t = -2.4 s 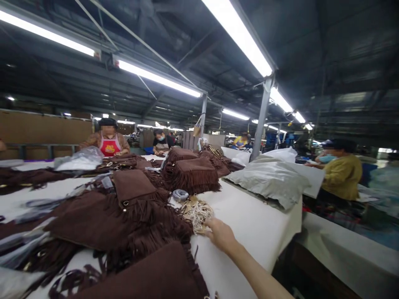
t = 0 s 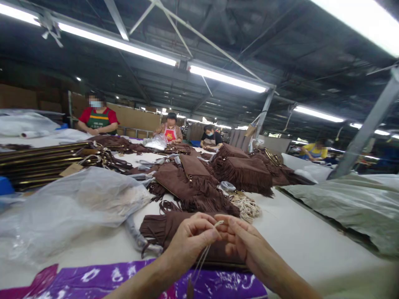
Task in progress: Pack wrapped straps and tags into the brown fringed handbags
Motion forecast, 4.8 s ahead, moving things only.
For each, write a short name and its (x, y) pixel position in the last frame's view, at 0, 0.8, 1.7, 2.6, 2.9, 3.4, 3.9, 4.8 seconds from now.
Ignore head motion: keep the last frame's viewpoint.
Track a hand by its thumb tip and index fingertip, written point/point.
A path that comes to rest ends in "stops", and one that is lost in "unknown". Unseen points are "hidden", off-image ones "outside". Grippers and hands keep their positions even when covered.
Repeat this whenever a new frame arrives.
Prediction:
brown paper hang tag with white string: (193, 281) (178, 258) (186, 270) (185, 271) (184, 270) hidden hidden hidden
plastic-wrapped strap with metal clasp: hidden (149, 280) (156, 272) (156, 273) (154, 270) (152, 272) (152, 269) (147, 265)
left hand: (221, 233)/(221, 244) (165, 225)/(163, 233) (160, 257)/(153, 257) (143, 255)/(152, 257) (154, 242)/(152, 257) (147, 255)/(151, 253) (146, 255)/(148, 251) (146, 247)/(145, 255)
right hand: (226, 216)/(217, 218) (174, 230)/(178, 240) (168, 244)/(169, 255) (167, 243)/(168, 255) (166, 244)/(166, 254) (165, 250)/(163, 255) (159, 250)/(161, 255) (155, 250)/(160, 263)

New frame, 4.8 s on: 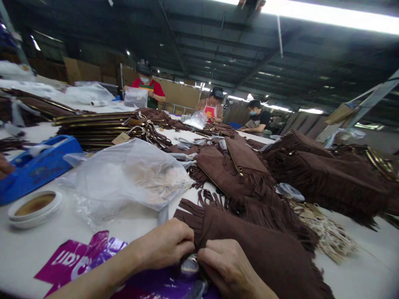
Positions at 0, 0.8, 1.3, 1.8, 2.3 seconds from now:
plastic-wrapped strap with metal clasp: (192, 276) (186, 262) stops
left hand: (189, 248)/(189, 259) (190, 220)/(188, 228) (195, 219)/(191, 228) (196, 234)/(191, 236) (195, 233)/(189, 238)
right hand: (201, 258)/(205, 273) (207, 236)/(204, 240) (196, 228)/(196, 238) (197, 224)/(197, 232) (198, 225)/(196, 234)

